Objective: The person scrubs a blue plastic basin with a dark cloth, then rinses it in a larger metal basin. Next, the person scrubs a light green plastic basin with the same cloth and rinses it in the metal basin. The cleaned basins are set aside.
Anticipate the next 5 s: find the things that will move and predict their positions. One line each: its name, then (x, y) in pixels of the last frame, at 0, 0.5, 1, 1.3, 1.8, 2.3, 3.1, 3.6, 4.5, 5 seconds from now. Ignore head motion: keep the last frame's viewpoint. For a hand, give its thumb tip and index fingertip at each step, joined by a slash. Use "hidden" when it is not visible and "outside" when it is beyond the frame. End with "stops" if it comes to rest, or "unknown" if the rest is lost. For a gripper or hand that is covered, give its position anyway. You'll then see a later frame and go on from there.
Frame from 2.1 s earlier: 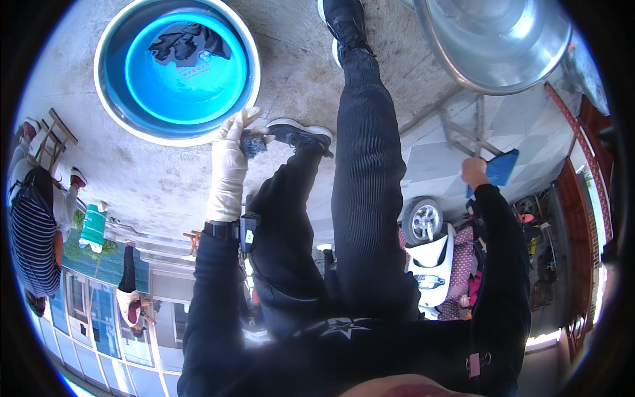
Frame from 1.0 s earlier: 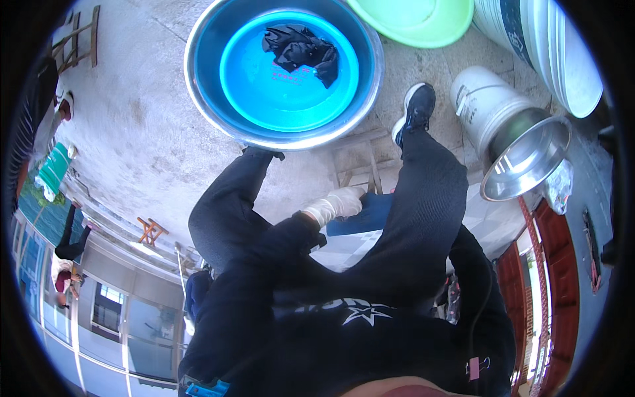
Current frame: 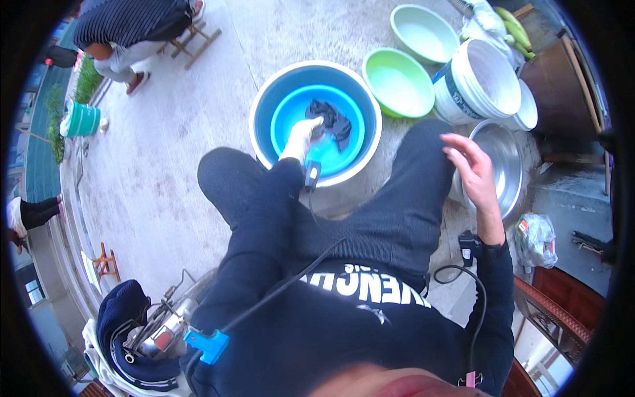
black cloth: (330, 121) (336, 120) (318, 132) (324, 136) (328, 139) (324, 147) (313, 133) (314, 151) (324, 166) (324, 158)
steel wool scrubber: (316, 132) (307, 151) (297, 115) (288, 120) (276, 135) (279, 127) (327, 129) (305, 90) stops
left hand: (321, 119)/(321, 121) (298, 143)/(300, 145) (290, 135)/(292, 135) (297, 134)/(298, 136) (282, 127)/(282, 132) (291, 119)/(293, 122) (317, 127)/(323, 132) (298, 153)/(292, 159) (302, 148)/(315, 152) (325, 153)/(313, 151)
right hand: (448, 155)/(443, 142) (311, 112)/(311, 114) (321, 139)/(322, 130) (329, 142)/(331, 128) (338, 152)/(337, 140) (339, 144)/(345, 139) (335, 127)/(339, 128) (315, 141)/(319, 130) (317, 152)/(325, 153) (325, 141)/(333, 145)

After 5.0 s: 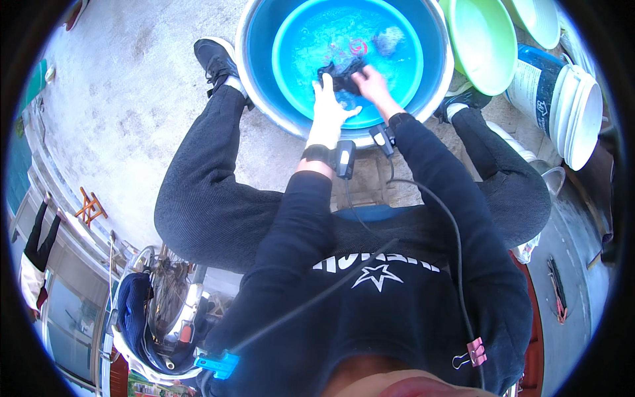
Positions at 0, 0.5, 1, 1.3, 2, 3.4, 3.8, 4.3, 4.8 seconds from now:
black cloth: (341, 75) (341, 54) (346, 67) (342, 72) (346, 61) (380, 63) (382, 56) (378, 68) (386, 47)
left hand: (351, 89)/(332, 77) (325, 77)/(333, 75) (355, 81)/(345, 74) (318, 84)/(330, 79) (315, 69)/(326, 70) (362, 52)/(375, 52) (388, 64)/(391, 58) (403, 124)/(403, 103) (416, 106)/(413, 83)
right hand: (352, 68)/(362, 72) (346, 31)/(352, 26) (340, 34)/(348, 43) (364, 60)/(366, 51) (355, 32)/(364, 29) (372, 99)/(374, 86) (386, 48)/(387, 43) (351, 48)/(368, 51) (387, 40)/(402, 45)

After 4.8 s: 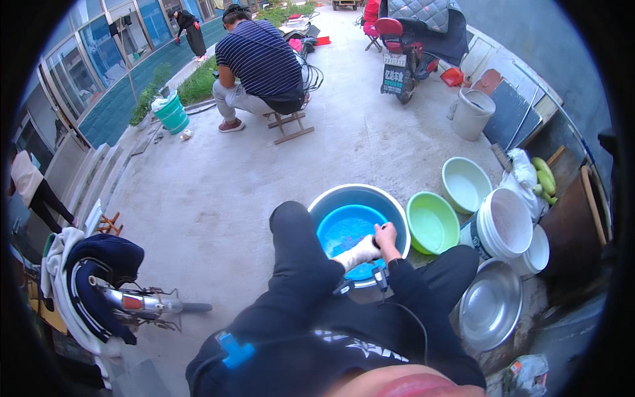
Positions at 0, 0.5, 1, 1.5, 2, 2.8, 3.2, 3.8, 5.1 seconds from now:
black cloth: (377, 241) (379, 238) (372, 247) (371, 246) (374, 234) (362, 242) (357, 245) (361, 224) (364, 227)
left hand: (386, 255)/(386, 247) (380, 257)/(384, 249) (383, 253)/(378, 241) (383, 250)/(378, 245) (380, 241)/(380, 241) (353, 269)/(357, 267) (352, 254)/(361, 253) (341, 212)/(349, 214) (355, 214)/(359, 215)
right hand: (374, 224)/(381, 228) (386, 216)/(377, 212) (369, 222)/(369, 235) (368, 227)/(368, 237) (373, 209)/(370, 212) (355, 247)/(354, 256) (354, 235)/(358, 241) (374, 217)/(376, 215) (364, 240)/(364, 233)

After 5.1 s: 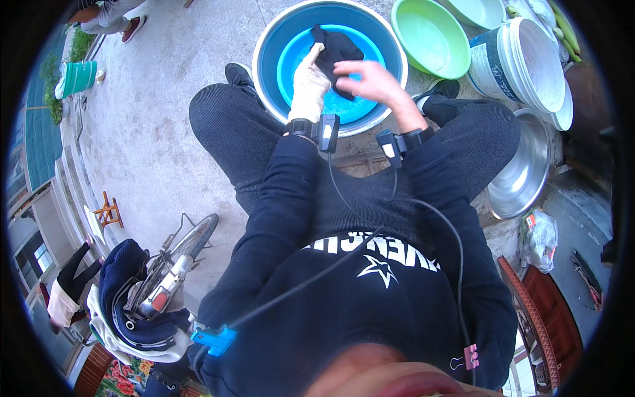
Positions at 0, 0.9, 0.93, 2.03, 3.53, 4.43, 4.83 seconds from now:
blue plastic basin: (330, 74) (330, 74) (330, 74) (330, 74) (329, 69) (338, 61) (330, 63)
black cloth: (337, 58) (501, 44) (507, 50) (508, 71) stops
steel wool scrubber: (346, 86) (346, 86) (346, 86) (343, 92) (343, 105) (368, 75) (350, 77)
left hand: (317, 47)/(324, 45) (339, 47)/(349, 47) (340, 49)/(349, 49) (287, 102)/(278, 102) (282, 56)/(285, 68) (290, 52)/(288, 61) (297, 86)/(296, 92)
right hand: (342, 80)/(339, 68) (519, 31)/(520, 29) (531, 40)/(531, 38) (342, 108)/(340, 107) (347, 123)/(339, 118) (362, 85)/(361, 81) (344, 85)/(345, 79)

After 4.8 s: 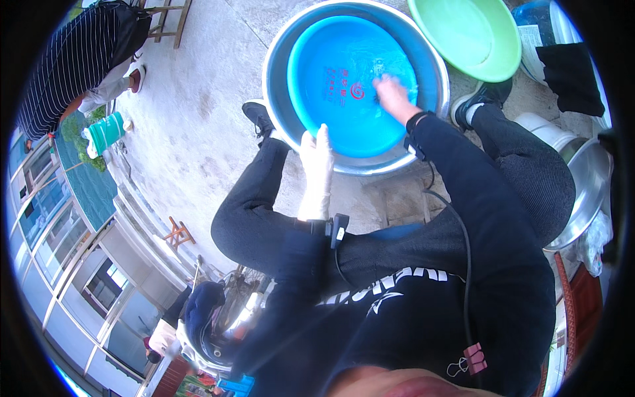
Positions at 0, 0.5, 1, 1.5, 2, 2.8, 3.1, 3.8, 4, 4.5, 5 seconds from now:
blue plastic basin: (352, 86) (346, 83) (353, 84) (352, 86) (350, 87) (360, 118) (333, 95) (311, 95) (313, 95) stops
steel wool scrubber: (381, 91) (341, 123) (288, 40) (371, 63) (364, 130) (329, 117) (291, 55) (358, 78) (320, 51) (393, 72) (377, 103)
left hand: (322, 128)/(324, 130) (311, 111)/(318, 114) (332, 123)/(332, 120) (326, 123)/(325, 120) (323, 112)/(325, 113) (317, 119)/(296, 106) (290, 101)/(299, 109) (255, 111)/(273, 116) (258, 114)/(267, 110) (255, 114)/(271, 114) (259, 107)/(277, 109)
right hand: (378, 94)/(377, 85) (349, 128)/(330, 117) (290, 42)/(286, 28) (368, 64)/(377, 52) (355, 131)/(355, 131) (345, 102)/(333, 105) (297, 63)/(286, 49) (351, 85)/(357, 72) (321, 61)/(323, 46) (388, 69)/(393, 66) (368, 99)/(375, 94)

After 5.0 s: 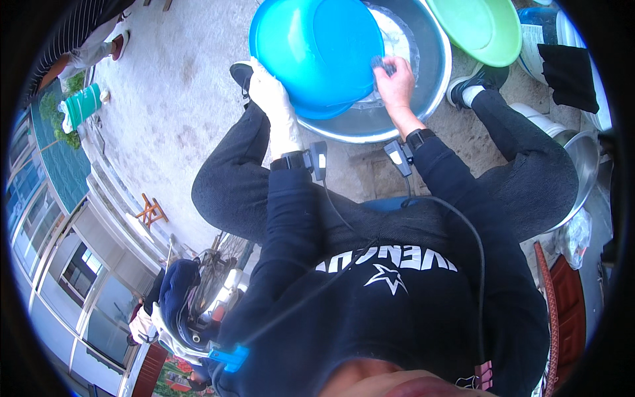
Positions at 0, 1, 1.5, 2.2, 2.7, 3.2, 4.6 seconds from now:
blue plastic basin: (316, 55) (311, 56) (304, 59) (310, 58) (309, 59) (308, 64) (308, 55)
steel wool scrubber: (383, 66) (393, 38) (316, 57) (401, 58) (372, 40) (376, 82) (385, 39)
left hand: (255, 62)/(272, 67) (250, 69)/(259, 69) (242, 71)/(255, 71) (243, 72)/(258, 72) (245, 71)/(256, 73) (250, 85)/(248, 78) (244, 72)/(262, 76)
right hand: (370, 64)/(378, 61) (393, 46)/(397, 37) (319, 64)/(321, 53) (393, 56)/(398, 53) (372, 34)/(376, 36) (378, 79)/(381, 82) (375, 40)/(380, 32)

